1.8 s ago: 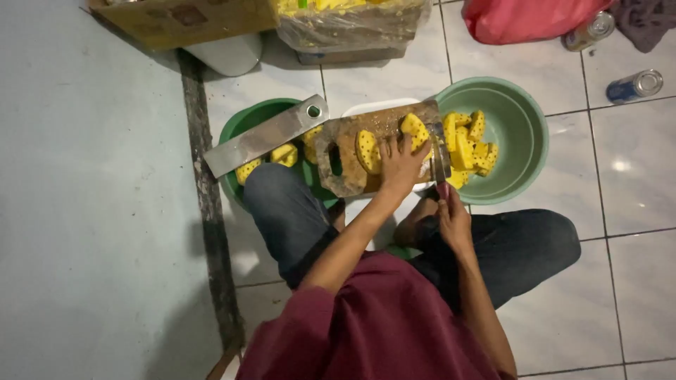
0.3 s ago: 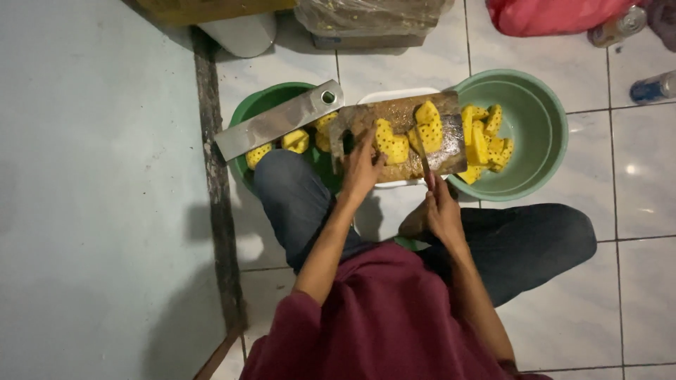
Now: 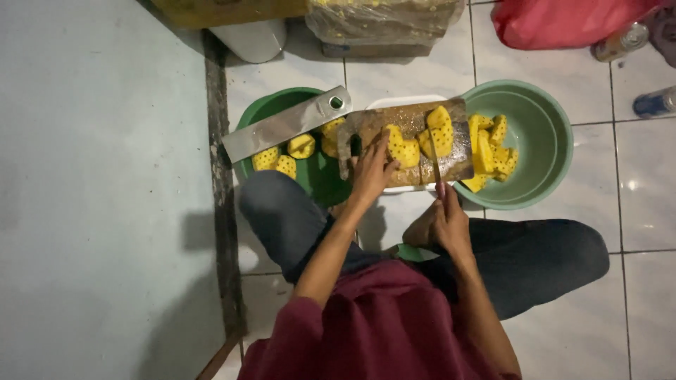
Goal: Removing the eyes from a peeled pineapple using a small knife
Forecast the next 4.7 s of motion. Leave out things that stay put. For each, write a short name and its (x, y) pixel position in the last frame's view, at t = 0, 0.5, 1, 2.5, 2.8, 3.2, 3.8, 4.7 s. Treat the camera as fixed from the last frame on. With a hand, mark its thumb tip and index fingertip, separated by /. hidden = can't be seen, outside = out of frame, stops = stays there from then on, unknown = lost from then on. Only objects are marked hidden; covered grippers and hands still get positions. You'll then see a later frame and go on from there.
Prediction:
small knife with reddish handle: (437, 172) (420, 164) (414, 172) (404, 155) (407, 170) (409, 176) (415, 174) (414, 172)
left hand: (398, 160)/(389, 131) (402, 157)/(390, 130) (398, 158)/(404, 144) (392, 168)/(401, 143) (395, 159)/(399, 143) (396, 158)/(400, 140) (398, 157)/(396, 135) (401, 158)/(404, 142)
right hand: (438, 202)/(444, 182) (415, 209)/(427, 176) (415, 220)/(421, 182) (406, 195)/(408, 165) (411, 212)/(413, 178) (414, 227)/(417, 188) (419, 223)/(422, 183) (418, 218)/(420, 182)

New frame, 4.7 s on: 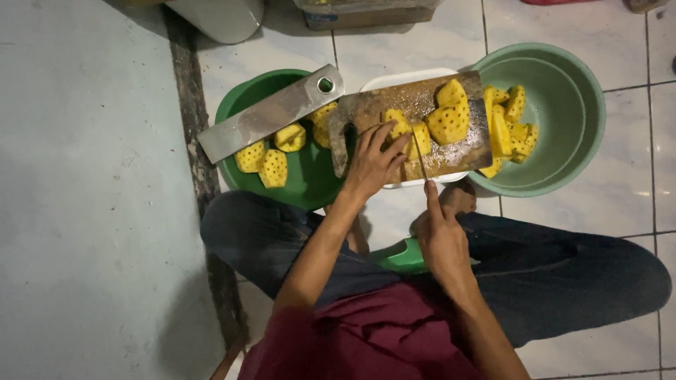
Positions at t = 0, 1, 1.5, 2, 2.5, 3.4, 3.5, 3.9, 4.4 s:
small knife with reddish handle: (424, 170) (417, 156) (419, 164) (415, 156) (418, 166) (416, 152) (416, 155) (419, 168) (420, 178)
right hand: (429, 224)/(431, 183) (422, 203)/(422, 165) (424, 211)/(426, 171) (421, 202)/(422, 165) (423, 218)/(426, 179) (419, 195)/(419, 159) (422, 204)/(420, 166) (423, 217)/(424, 179) (427, 230)/(426, 192)

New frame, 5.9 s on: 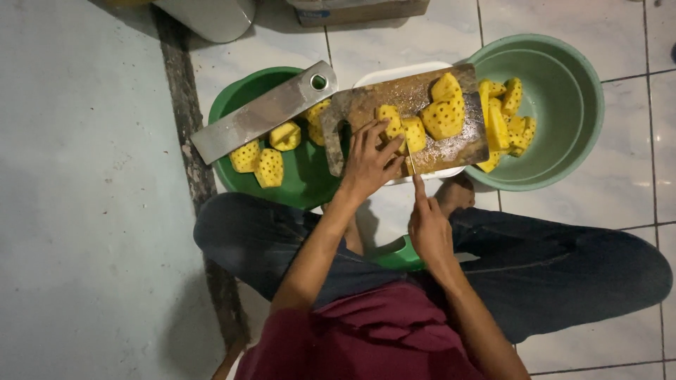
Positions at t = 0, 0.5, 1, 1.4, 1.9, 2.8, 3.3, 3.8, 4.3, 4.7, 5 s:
small knife with reddish handle: (413, 167) (416, 183) (413, 169) (408, 154) (415, 179) (406, 150) (412, 175) (414, 181) (410, 160) (411, 171) (408, 161)
right hand: (417, 212)/(418, 175) (424, 230)/(423, 194) (415, 215)/(417, 180) (412, 194)/(412, 161) (420, 231)/(421, 191) (410, 189)/(411, 154) (417, 220)/(417, 185) (422, 230)/(421, 190) (415, 209)/(415, 169) (415, 213)/(415, 180) (413, 205)/(413, 173)

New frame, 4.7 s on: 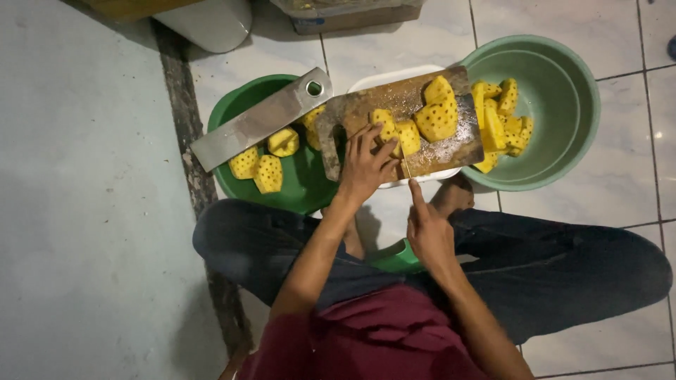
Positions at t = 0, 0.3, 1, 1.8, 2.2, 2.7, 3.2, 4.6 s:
small knife with reddish handle: (409, 172) (406, 162) (408, 163) (415, 188) (408, 158) (413, 177) (427, 206) (418, 189)
right hand: (414, 214)/(413, 181) (412, 205)/(411, 174) (411, 209)/(411, 175) (423, 235)/(421, 200) (409, 196)/(409, 168) (420, 225)/(420, 185) (440, 264)/(453, 219) (424, 233)/(427, 200)

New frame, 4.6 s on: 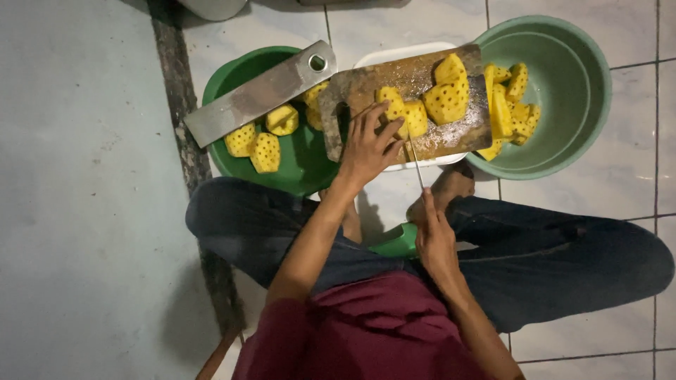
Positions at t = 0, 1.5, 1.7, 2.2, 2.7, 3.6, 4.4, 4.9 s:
small knife with reddish handle: (420, 177) (421, 185) (419, 185) (419, 184) (418, 176) (425, 200) (420, 179) (409, 140)
right hand: (424, 223)/(429, 189) (426, 230)/(428, 199) (423, 228)/(426, 197) (423, 227)/(428, 198) (422, 218)/(425, 184) (427, 245)/(430, 212) (423, 224)/(427, 192) (411, 181)/(411, 145)

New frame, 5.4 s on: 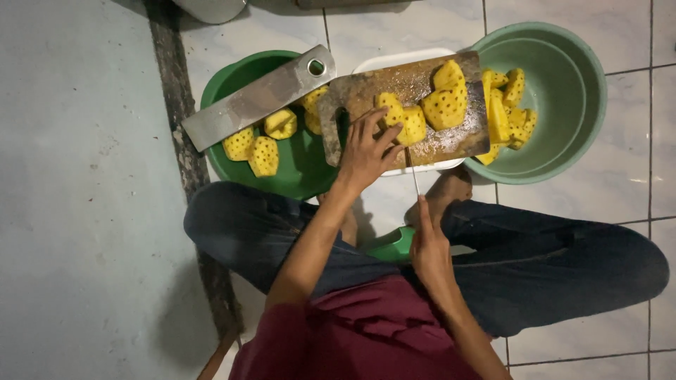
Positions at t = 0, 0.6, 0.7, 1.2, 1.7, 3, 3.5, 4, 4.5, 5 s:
small knife with reddish handle: (416, 185) (426, 173) (423, 170) (416, 162) (407, 132) (422, 176) (416, 167) (406, 135) (413, 168) (408, 149)
left hand: (404, 144)/(402, 126) (405, 146)/(395, 115) (405, 149)/(391, 99) (402, 151)/(390, 91) (397, 143)/(400, 110) (404, 149)/(402, 102) (399, 135)/(399, 120) (395, 140)/(408, 122) stops
right hand: (419, 232)/(421, 196) (428, 221)/(433, 179) (430, 215)/(431, 177) (423, 212)/(427, 174) (409, 177)/(410, 136) (427, 222)/(428, 184) (423, 214)/(423, 179) (409, 177)/(409, 140) (416, 216)/(417, 175) (411, 194)/(411, 158)

